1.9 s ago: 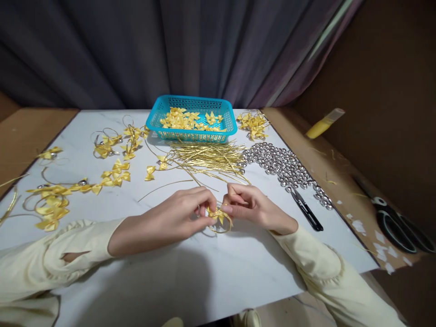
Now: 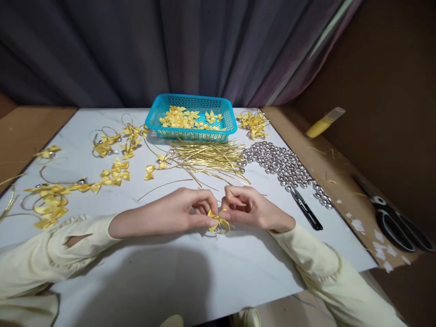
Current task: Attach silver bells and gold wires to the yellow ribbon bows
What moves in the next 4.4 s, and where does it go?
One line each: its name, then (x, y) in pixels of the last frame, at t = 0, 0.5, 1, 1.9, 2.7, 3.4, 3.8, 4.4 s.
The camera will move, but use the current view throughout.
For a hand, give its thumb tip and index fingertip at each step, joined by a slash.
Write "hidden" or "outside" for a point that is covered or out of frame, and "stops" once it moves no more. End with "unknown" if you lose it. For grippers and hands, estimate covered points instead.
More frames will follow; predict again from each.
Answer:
thin gold wire: (223, 228) (219, 235) (214, 235) (221, 232) (223, 228) (224, 222) (241, 209) (246, 207)
left hand: (215, 221)/(215, 219) (212, 222)/(219, 220) (210, 223)/(218, 224) (221, 211)/(208, 226) (220, 213)/(210, 228) (219, 214)/(215, 226) (213, 216)/(209, 229) (208, 220)/(203, 232)
right hand: (220, 220)/(243, 205) (220, 225)/(243, 209) (222, 227)/(240, 212) (224, 226)/(243, 207) (224, 223)/(243, 204) (223, 217)/(246, 201) (269, 161)/(284, 187) (291, 160)/(302, 186)

